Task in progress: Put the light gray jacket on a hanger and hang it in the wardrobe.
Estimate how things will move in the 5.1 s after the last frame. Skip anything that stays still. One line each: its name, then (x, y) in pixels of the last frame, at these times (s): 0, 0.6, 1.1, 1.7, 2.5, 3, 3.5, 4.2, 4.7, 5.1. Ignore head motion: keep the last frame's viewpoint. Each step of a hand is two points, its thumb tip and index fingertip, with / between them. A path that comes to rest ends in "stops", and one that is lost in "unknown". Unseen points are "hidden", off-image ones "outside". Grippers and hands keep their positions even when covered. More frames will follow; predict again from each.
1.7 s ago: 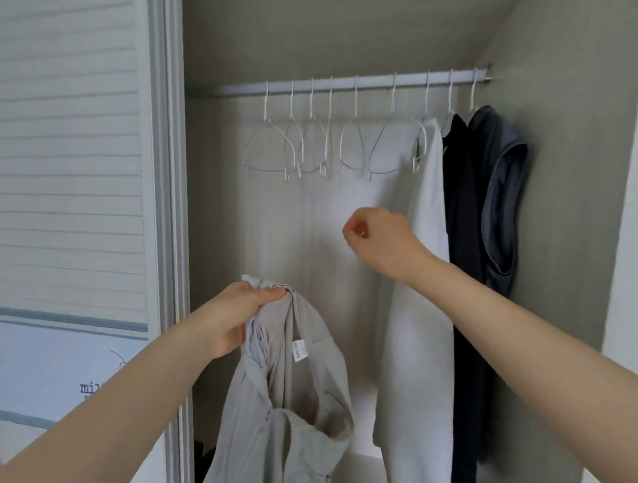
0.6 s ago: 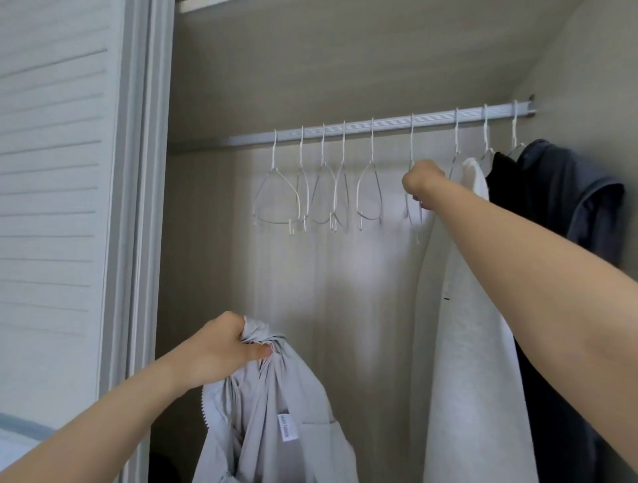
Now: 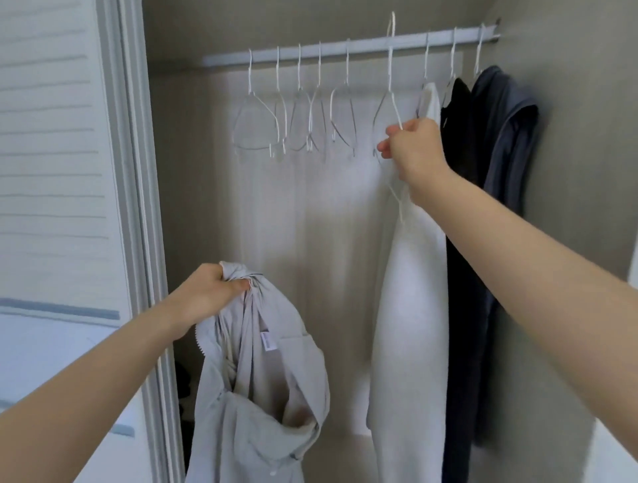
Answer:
light gray hooded jacket: (257, 388) outside outside outside outside outside outside outside (327, 482) (328, 442)
white wire hanger: (391, 134) (373, 416) (325, 463) (299, 423) (258, 370) (236, 389) (344, 392) (336, 301) (321, 310) (314, 284)
left hand: (247, 281)/(251, 288) (217, 380)/(218, 395) (263, 367)/(269, 382) (255, 332)/(245, 360) (199, 310)/(203, 334) (185, 346)/(137, 402) (302, 361)/(298, 361) (199, 275)/(201, 297) (251, 283)/(240, 299) (238, 252)/(245, 262)
right hand: (396, 135)/(385, 135) (438, 378)/(404, 393) (375, 439)/(353, 456) (369, 401)/(343, 375) outside (422, 420)/(415, 419) (398, 364)/(394, 373) (420, 305)/(416, 313) (395, 299)/(424, 324) (415, 306)/(422, 333)

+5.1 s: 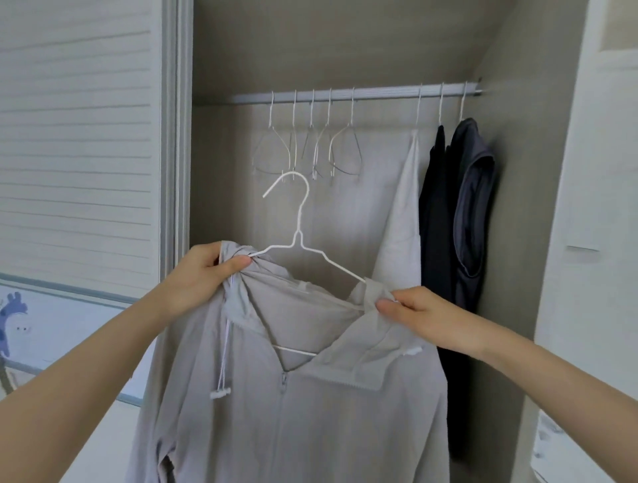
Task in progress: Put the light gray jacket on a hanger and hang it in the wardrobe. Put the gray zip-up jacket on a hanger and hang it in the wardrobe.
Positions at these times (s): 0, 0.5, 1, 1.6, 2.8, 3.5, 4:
light gray hooded jacket: (297, 388) (312, 334) (370, 308) (355, 234) (347, 280) (361, 394) hidden
white wire hanger: (297, 279) (328, 224) (366, 188) (381, 115) (372, 138) hidden hidden
left hand: (248, 255)/(252, 264) (261, 205)/(256, 227) (363, 269)/(360, 237) (336, 254)/(343, 247) (329, 305)/(333, 298) outside unknown
right hand: (375, 304)/(378, 325) (407, 242)/(393, 272) (391, 196)/(388, 212) (379, 116)/(376, 123) (363, 222)/(372, 201) outside unknown

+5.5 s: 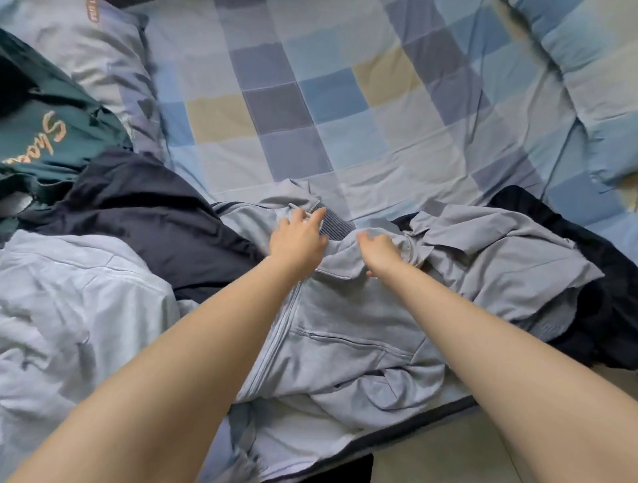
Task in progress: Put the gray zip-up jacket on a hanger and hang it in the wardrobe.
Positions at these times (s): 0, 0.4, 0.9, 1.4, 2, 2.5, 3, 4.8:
gray zip-up jacket: (329, 314) (321, 311) (294, 335) hidden hidden hidden hidden hidden
left hand: (324, 231)/(321, 208) (297, 217)/(291, 231) (232, 275)/(226, 283) unknown
right hand: (360, 233)/(363, 249) (342, 281)/(343, 270) (339, 294)/(349, 295) unknown

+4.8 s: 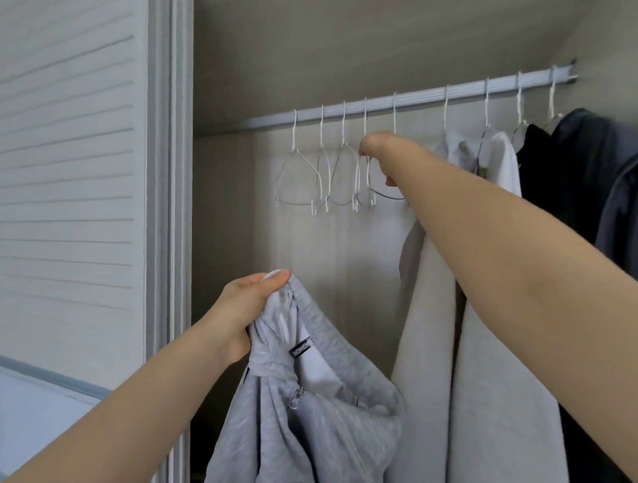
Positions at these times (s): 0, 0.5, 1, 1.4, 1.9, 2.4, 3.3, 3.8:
gray zip-up jacket: (304, 398) (299, 398) outside outside outside outside outside outside
white wire hanger: hidden hidden (457, 174) outside hidden outside outside (387, 482)
left hand: (289, 276)/(293, 288) (293, 283)/(296, 296) (284, 352)/(271, 368) (282, 387)/(254, 423) (286, 407)/(269, 442) (376, 408)/(359, 439) (417, 399)/(353, 436) (292, 381)/(265, 428)

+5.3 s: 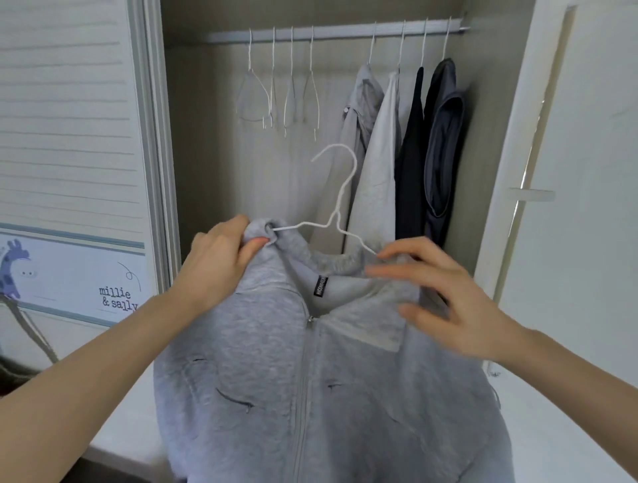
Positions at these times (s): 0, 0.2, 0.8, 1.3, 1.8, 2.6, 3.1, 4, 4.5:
gray zip-up jacket: (319, 368) (318, 359) (306, 360) (311, 317) (259, 264) (299, 195) (313, 175) (292, 209) (287, 226)
white wire hanger: (329, 249) (323, 235) (315, 243) (300, 171) (293, 108) (327, 60) (328, 54) (321, 69) (321, 69)
left hand: (266, 235)/(246, 243) (252, 219)/(229, 234) (271, 212)/(286, 231) (283, 224)/(273, 211) (285, 277)/(241, 196) (285, 203)/(281, 207) (303, 183)/(306, 176) (285, 230)/(282, 232) (228, 309)/(239, 287)
right hand: (399, 298)/(370, 273) (407, 255)/(403, 267) (381, 248)/(377, 274) (343, 178)/(337, 191) (291, 133)/(293, 133) (322, 73)/(326, 73) (324, 60)/(331, 60) (309, 142)/(319, 111) (276, 258)/(279, 235)

